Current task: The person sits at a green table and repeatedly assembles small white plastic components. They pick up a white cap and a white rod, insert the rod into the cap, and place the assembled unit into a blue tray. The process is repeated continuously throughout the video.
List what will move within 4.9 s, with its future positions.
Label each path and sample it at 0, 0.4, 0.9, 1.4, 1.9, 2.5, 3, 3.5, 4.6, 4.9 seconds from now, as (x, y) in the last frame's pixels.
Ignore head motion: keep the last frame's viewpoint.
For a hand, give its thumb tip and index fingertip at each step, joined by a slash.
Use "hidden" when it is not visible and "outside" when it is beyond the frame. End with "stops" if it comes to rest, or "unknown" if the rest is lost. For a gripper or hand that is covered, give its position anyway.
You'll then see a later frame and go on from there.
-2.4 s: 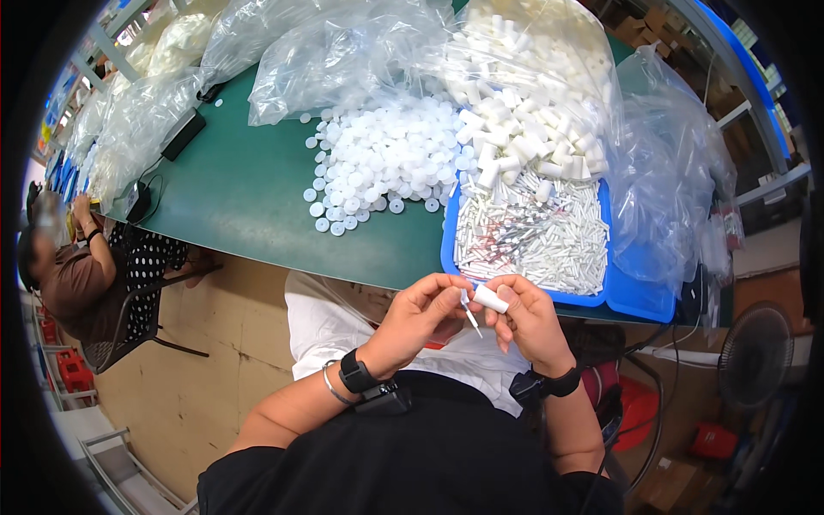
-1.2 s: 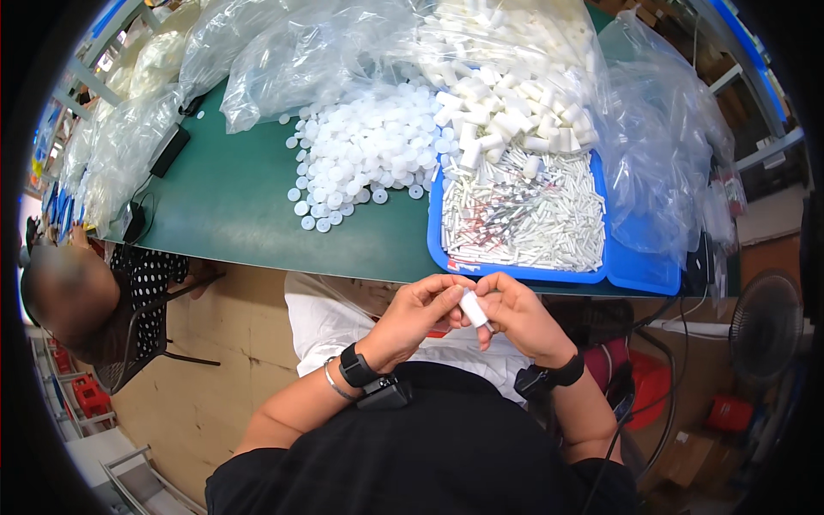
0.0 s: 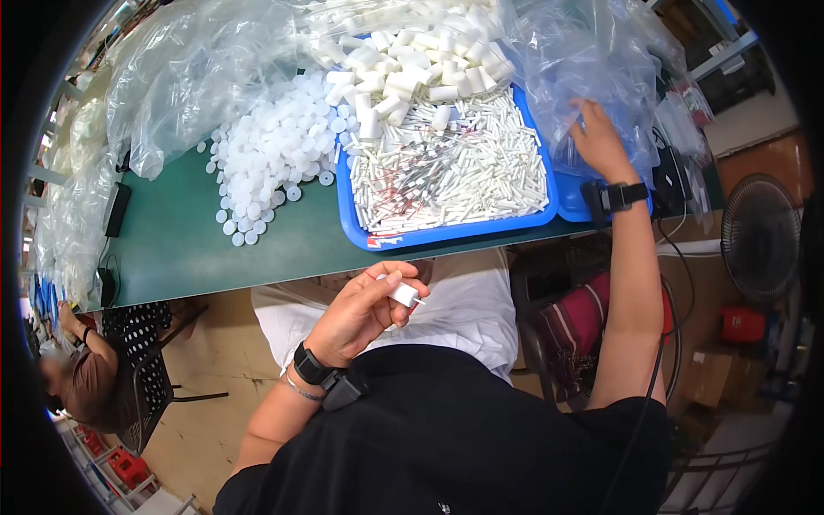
white plastic cylinder: (403, 294) (400, 293) (388, 277) (375, 265) (377, 267) (395, 283) (381, 292) (375, 289) hidden hidden
translucent disc with white rod: (418, 301) (417, 298) (409, 279) (395, 264) hidden hidden hidden hidden hidden hidden
clear plastic cover: hidden hidden (444, 275) (411, 272) (406, 266) hidden hidden hidden hidden hidden
left hand: (394, 271)/(411, 276) (388, 277)/(407, 284) (375, 259)/(391, 270) (364, 253)/(379, 256) (381, 263)/(387, 258) (378, 265)/(407, 238) (359, 262)/(394, 240) (346, 266)/(386, 246) (344, 285)/(368, 290) (316, 249)/(328, 242)
right hand: (570, 119)/(573, 101) (599, 126)/(605, 102) (436, 294)/(439, 257) (410, 290)/(416, 259) (401, 283)/(408, 262) (385, 294)/(388, 268) (382, 295)/(381, 277) (373, 295)/(373, 278) (376, 312)/(379, 284) (451, 186)/(441, 171)

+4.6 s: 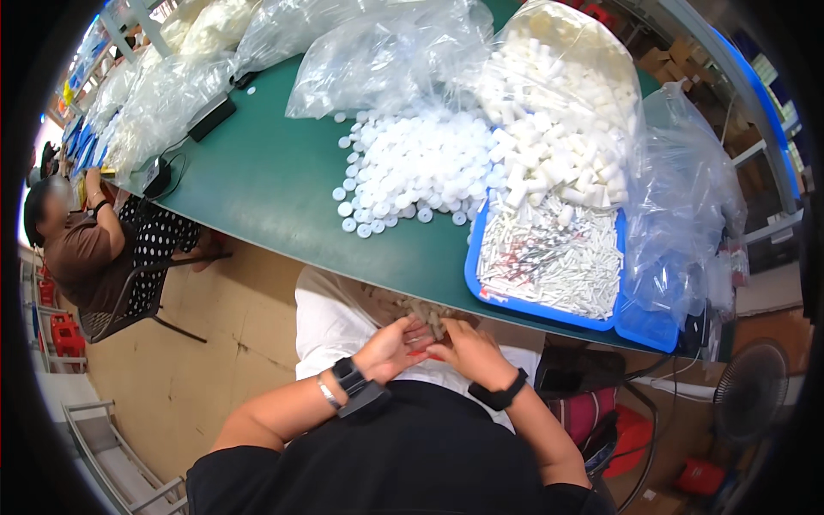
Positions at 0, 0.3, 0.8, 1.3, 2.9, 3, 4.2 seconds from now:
translucent round cap: hidden hidden hidden hidden (437, 258) (438, 258) (475, 313)
thin white rod: hidden hidden hidden hidden (529, 297) (529, 296) (514, 313)
left hand: (412, 312)/(427, 325) (431, 274)/(439, 273) (441, 234)/(445, 217) (423, 233)/(436, 221) (429, 253)/(450, 258) (428, 251)/(448, 255) (466, 298)/(482, 305)
right hand: (432, 348)/(443, 324) (556, 274)/(555, 259) (563, 236)/(565, 226) (578, 276)/(584, 269) (510, 306)/(513, 299) (509, 305)/(512, 297) (490, 316)/(495, 305)

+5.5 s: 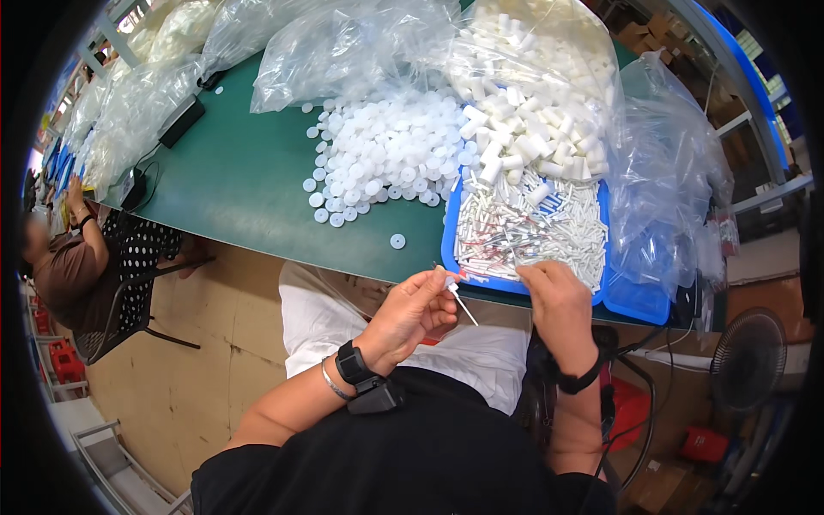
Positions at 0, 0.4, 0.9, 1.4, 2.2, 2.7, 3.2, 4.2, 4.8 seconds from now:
white plastic cylinder: (539, 193) (539, 193) (539, 193) (539, 193) (500, 268) (483, 305) (473, 322) (477, 331) (463, 303)
translucent round cap: (451, 283) (454, 280) (446, 270) (460, 278) (461, 285) (466, 297) (471, 307) hidden hidden
thin white rod: (465, 308) (475, 295) (470, 282) (471, 293) (472, 311) (466, 325) (477, 332) hidden hidden
left hand: (440, 271)/(459, 282) (439, 269)/(455, 271) (434, 264)/(450, 259) (449, 276)/(463, 263) (447, 278)/(469, 276) (465, 299)/(474, 299) (466, 297)/(478, 301) (486, 340)/(493, 328) (465, 293)/(471, 297)
right hand: (526, 284)/(523, 275) (517, 282)/(518, 275) (496, 296)/(501, 292) (478, 286)/(471, 294) (515, 276)/(507, 254) (492, 306)/(482, 291) (482, 325)/(482, 315) (620, 277)/(626, 264) (480, 329)/(488, 309)

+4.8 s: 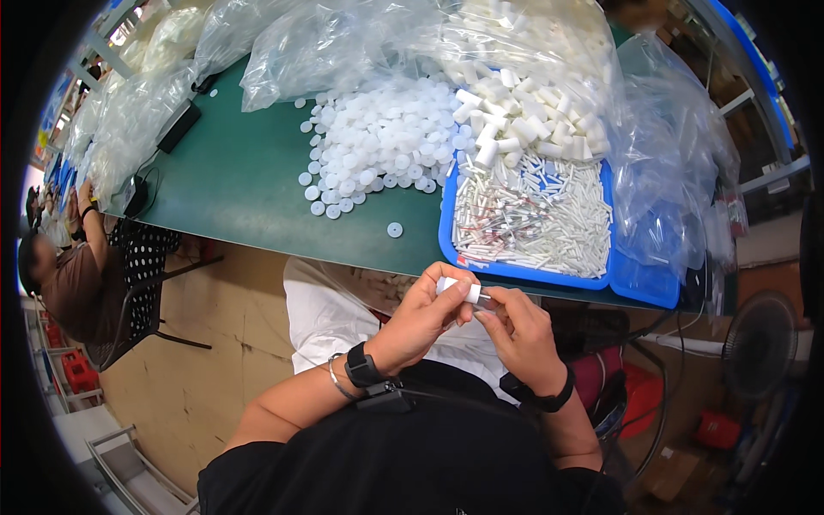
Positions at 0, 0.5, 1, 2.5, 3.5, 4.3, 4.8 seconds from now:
white plastic cylinder: (462, 290) (454, 286) (459, 305) (444, 296) (423, 302) hidden hidden
translucent round cap: (394, 229) (394, 229) (394, 229) (394, 229) (394, 229) (394, 229) (433, 250)
left hand: (464, 280)/(471, 284) (459, 279)/(465, 278) (480, 317)/(496, 281) (426, 270)/(462, 258) (405, 284)/(441, 300) (400, 236)/(398, 221) (416, 245)/(442, 238)
right hand: (482, 316)/(490, 295) (478, 310)/(487, 288) (466, 315)/(471, 301) (441, 302)/(447, 285) (418, 308)/(427, 297) (507, 217)/(514, 221) (486, 257)/(491, 250)

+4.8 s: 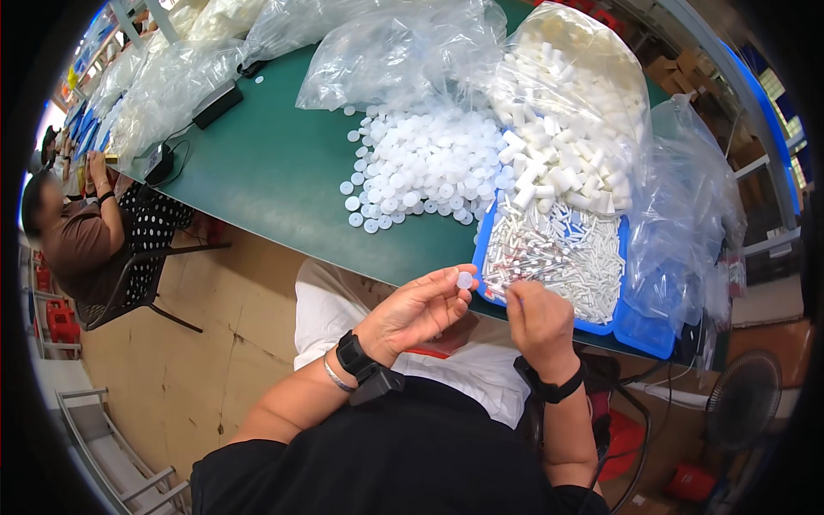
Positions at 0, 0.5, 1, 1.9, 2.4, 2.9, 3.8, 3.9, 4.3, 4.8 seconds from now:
translucent round cap: (465, 279) (467, 284) (463, 284) (480, 300) (462, 279) (463, 276) (471, 251) (474, 255) (474, 265) (454, 262)
thin white rod: (501, 294) (502, 297) (500, 302) (487, 305) (481, 298) (490, 292) (493, 264) (493, 266) (483, 273) (469, 281)
left hand: (449, 272)/(472, 269) (455, 277)/(473, 273) (455, 277)/(470, 273) (468, 298)/(485, 295) (450, 275)/(467, 275) (451, 273)/(464, 266) (461, 248)/(472, 241) (465, 254)/(476, 245) (465, 265)/(477, 254) (441, 255)/(463, 259)
right hand: (512, 293)/(518, 287) (512, 302)/(516, 298) (513, 309)/(513, 303) (492, 314)/(494, 304) (510, 296)/(510, 290) (515, 275)/(517, 273) (518, 277)/(520, 270) (518, 273)/(519, 268) (494, 281)/(489, 277) (545, 206)/(545, 195)

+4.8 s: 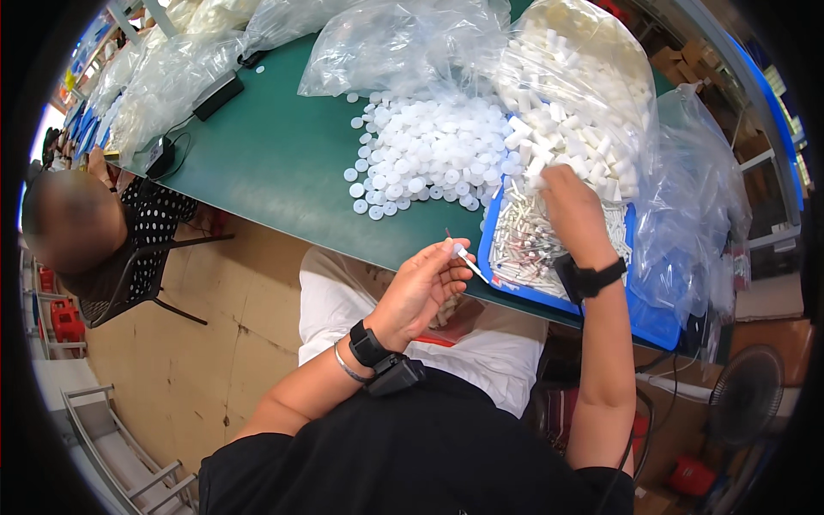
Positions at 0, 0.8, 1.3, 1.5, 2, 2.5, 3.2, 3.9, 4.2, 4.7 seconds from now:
white plastic cylinder: hidden (499, 317) (505, 313) (510, 325) (505, 310) (489, 300) (482, 321) (482, 315) (477, 311) (468, 311)
translucent round cap: (458, 248) (496, 297) hidden hidden hidden hidden hidden hidden hidden hidden
thin white rod: (474, 268) (500, 322) (515, 336) (522, 341) (522, 320) (506, 307) hidden hidden hidden hidden
clear plastic cover: hidden hidden hidden hidden (593, 314) (510, 317) hidden hidden hidden hidden
left hand: (445, 242)/(467, 245) (489, 289)/(501, 291) (504, 307)/(511, 299) (512, 311)/(521, 317) (504, 297)/(516, 311) (486, 284)/(497, 296) (495, 335)/(517, 288) (475, 288)/(506, 282) (461, 279)/(500, 277) (461, 289)/(492, 296)
right hand: (549, 191)/(549, 180) (507, 314)/(500, 309) (621, 290)/(622, 287) (656, 284)/(665, 281) (594, 322)/(600, 307) (508, 330)/(517, 311) (493, 332)/(492, 306) (475, 320)/(483, 306) (467, 320)/(481, 301) (468, 313)/(459, 315)

